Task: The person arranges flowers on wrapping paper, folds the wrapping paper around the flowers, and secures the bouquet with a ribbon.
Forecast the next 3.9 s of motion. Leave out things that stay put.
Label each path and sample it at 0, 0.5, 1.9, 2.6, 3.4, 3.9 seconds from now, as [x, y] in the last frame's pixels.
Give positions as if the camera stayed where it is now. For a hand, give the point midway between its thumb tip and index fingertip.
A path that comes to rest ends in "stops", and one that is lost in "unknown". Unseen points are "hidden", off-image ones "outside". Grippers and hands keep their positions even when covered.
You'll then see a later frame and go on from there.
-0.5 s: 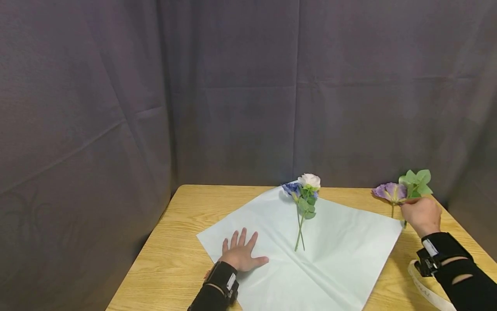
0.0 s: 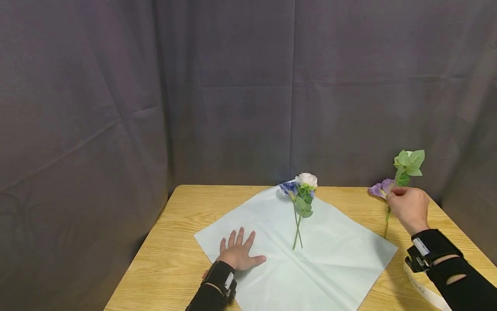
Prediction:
pale green artificial rose: [408, 163] [363, 137] [295, 166] [295, 173] stops
right hand: [384, 191] [345, 180] [287, 213] [286, 224] [335, 200] [365, 215]

